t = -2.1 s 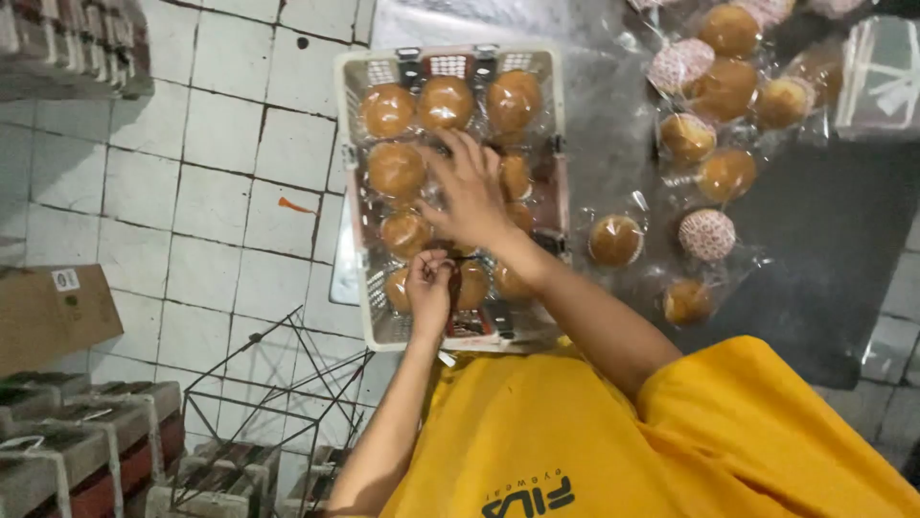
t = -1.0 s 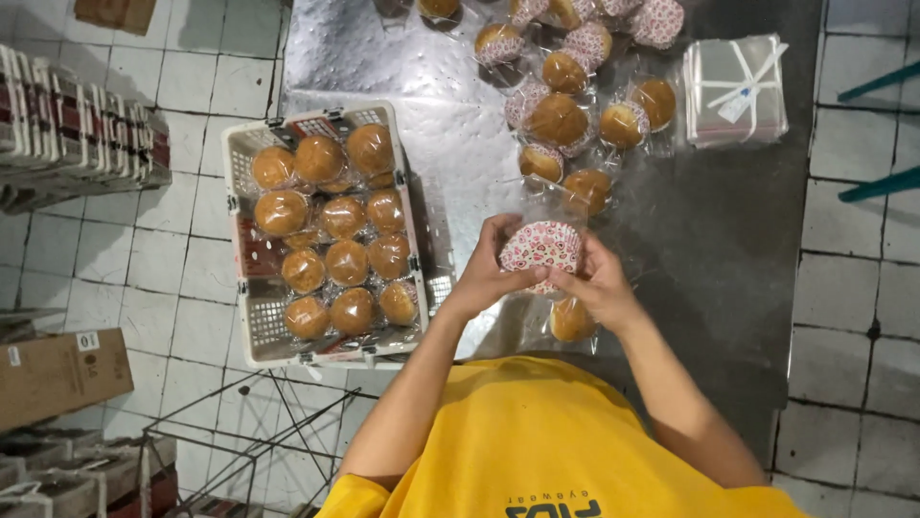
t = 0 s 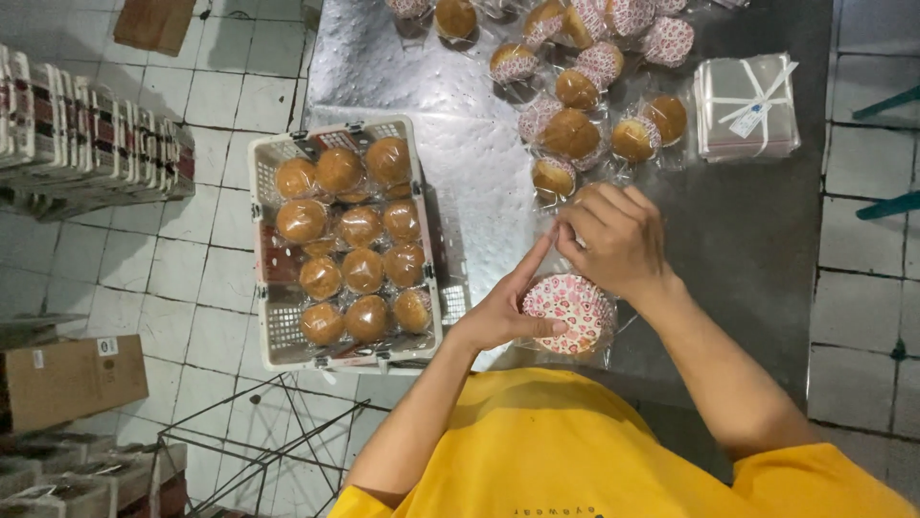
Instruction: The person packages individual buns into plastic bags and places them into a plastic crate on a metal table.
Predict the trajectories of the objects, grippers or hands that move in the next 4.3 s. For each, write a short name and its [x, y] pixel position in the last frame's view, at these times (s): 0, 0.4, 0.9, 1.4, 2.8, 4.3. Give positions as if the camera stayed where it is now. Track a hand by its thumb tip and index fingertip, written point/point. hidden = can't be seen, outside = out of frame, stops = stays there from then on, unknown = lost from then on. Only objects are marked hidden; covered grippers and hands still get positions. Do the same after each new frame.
bagged bun in patterned paper cup: [565, 314] [539, 280] [553, 232] [525, 306] [350, 214] [353, 213]
bagged bun in patterned paper cup: [587, 258] [587, 258] [587, 258] [587, 258] [587, 258] [557, 271]
left hand: [567, 332]/[550, 222] [536, 287]/[530, 227] [543, 259]/[509, 201] [461, 234]/[482, 228] [382, 260]/[376, 228] [572, 294]/[564, 233]
right hand: [567, 218]/[565, 220] [719, 225]/[714, 220] [551, 249]/[569, 204] [559, 222]/[566, 224] [483, 223]/[500, 199] [640, 246]/[635, 239]

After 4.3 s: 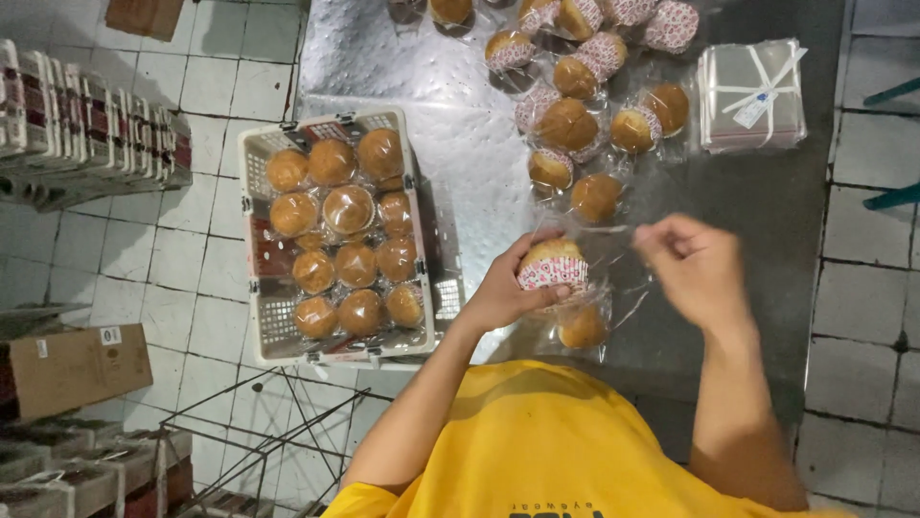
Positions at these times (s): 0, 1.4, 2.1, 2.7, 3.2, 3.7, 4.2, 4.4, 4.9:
bagged bun in patterned paper cup: [552, 268] [509, 259] [542, 281] [549, 285] [528, 279] [459, 224] [383, 205] stops
left hand: [565, 295]/[558, 231] [508, 252]/[490, 204] [506, 218]/[519, 219] [503, 224]/[501, 216] [503, 292]/[494, 294] [461, 266]/[456, 257] [351, 236]/[354, 201] [356, 242]/[358, 200] [490, 300]/[494, 267]
right hand: [635, 245]/[630, 237] [618, 254]/[613, 239] [591, 262]/[570, 225] [593, 221]/[609, 230] [540, 281]/[553, 278] [458, 263]/[481, 196] [401, 221]/[378, 200] [394, 238]/[379, 201] [566, 350]/[583, 309]

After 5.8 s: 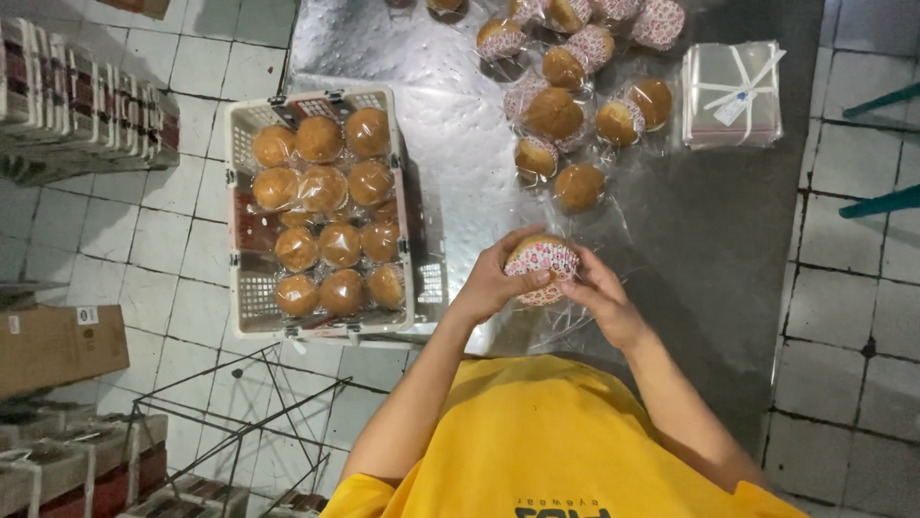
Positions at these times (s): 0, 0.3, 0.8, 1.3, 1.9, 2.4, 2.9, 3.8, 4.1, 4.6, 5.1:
bagged bun in patterned paper cup: [540, 269] [516, 271] [519, 287] [516, 301] [538, 316] [555, 311] [524, 277] [526, 269] [519, 249] [501, 252] [281, 244]
left hand: [553, 284]/[540, 227] [523, 279]/[515, 221] [532, 293]/[515, 213] [529, 310]/[518, 223] [544, 323]/[538, 231] [555, 321]/[551, 228] [523, 268]/[520, 222] [499, 210]/[504, 207] [488, 244]/[485, 242] [496, 278]/[499, 271] [308, 285]/[287, 264]
right hand: [557, 288]/[559, 242] [545, 280]/[554, 244] [521, 220]/[528, 213] [573, 225]/[573, 222] [630, 205]/[625, 205] [577, 220]/[576, 225] [615, 264]/[625, 251] [566, 214]/[569, 216] [545, 236]/[555, 237] [530, 254]/[518, 243] [324, 270]/[307, 223]

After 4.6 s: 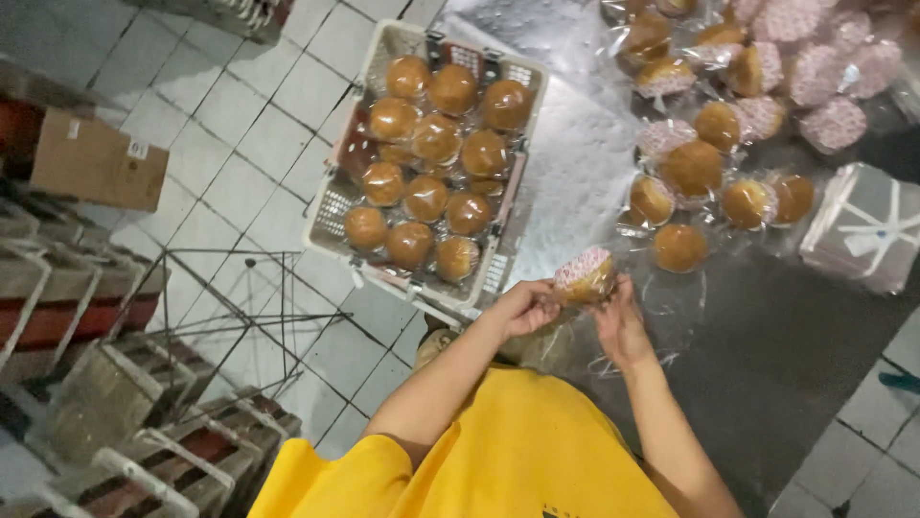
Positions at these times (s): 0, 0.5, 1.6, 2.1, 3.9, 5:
bagged bun in patterned paper cup: [585, 276] [399, 181] [382, 168] stops
bagged bun in patterned paper cup: [650, 200] [650, 200] [649, 199] [611, 306] [640, 300] [616, 304]
left hand: [556, 295]/[560, 288] [385, 224]/[373, 195] [546, 286]/[560, 258] [600, 332]/[642, 269] [644, 291]/[649, 242] [592, 240]/[594, 241]
right hand: [611, 291]/[600, 274] [404, 215]/[409, 164] [624, 209]/[671, 195] [652, 275]/[618, 287] [685, 319]/[686, 315] [683, 277]/[688, 284]

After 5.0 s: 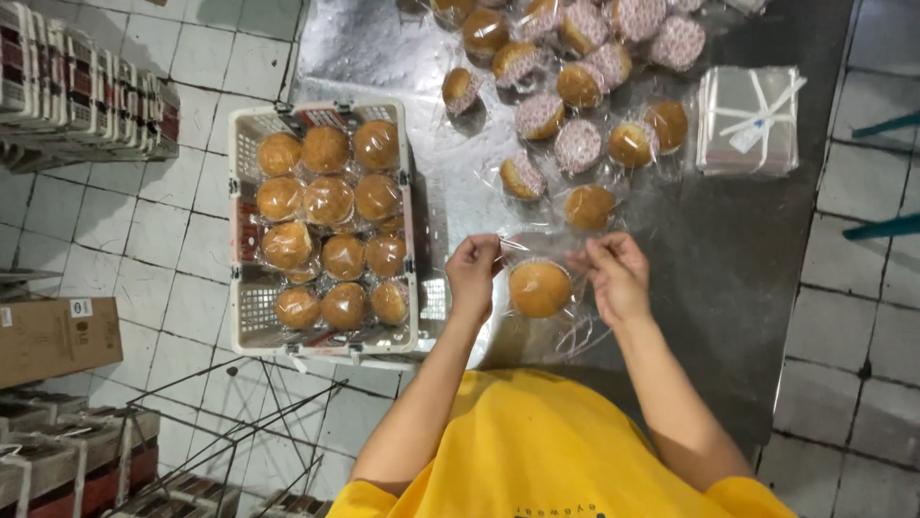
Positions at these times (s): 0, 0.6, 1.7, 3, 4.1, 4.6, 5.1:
bagged bun in patterned paper cup: [540, 288] [520, 285] [338, 253] stops
bagged bun in patterned paper cup: [589, 207] [589, 207] [589, 207] [590, 270] [541, 324] [552, 336] [521, 290]
left hand: [495, 238]/[497, 238] [498, 279]/[498, 286] [331, 289]/[310, 238] [550, 328]/[554, 243] [550, 344]/[541, 255] [561, 359]/[547, 253] [529, 295]/[513, 239]
right hand: [589, 239]/[596, 243] [545, 292]/[548, 288] [457, 200]/[467, 183] [604, 296]/[589, 275] [568, 255]/[574, 252] [572, 236]/[576, 242] [625, 283]/[618, 273]

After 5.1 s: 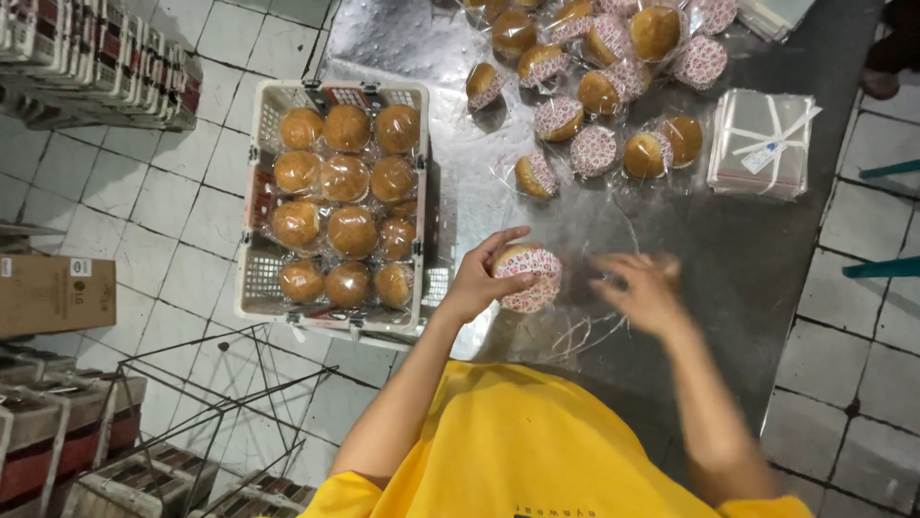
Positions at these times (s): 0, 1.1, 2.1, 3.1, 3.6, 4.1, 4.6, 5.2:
bagged bun in patterned paper cup: [526, 278] [555, 288] [393, 224] stops
bagged bun in patterned paper cup: [536, 174] [536, 174] [536, 174] [542, 178] [549, 249] [561, 296] [570, 309] [549, 288]
left hand: [534, 281]/[524, 228] [515, 244]/[515, 242] [378, 259]/[374, 213] [452, 274]/[457, 238] [556, 270]/[546, 213] [565, 312]/[561, 237] [573, 332]/[558, 232] [550, 285]/[543, 224]
right hand: [627, 287]/[621, 276] [591, 244]/[602, 250] [382, 251]/[408, 194] [531, 200]/[551, 165] [577, 281]/[612, 226] [586, 297]/[598, 266] [572, 241]/[575, 234] [661, 280]/[655, 262]

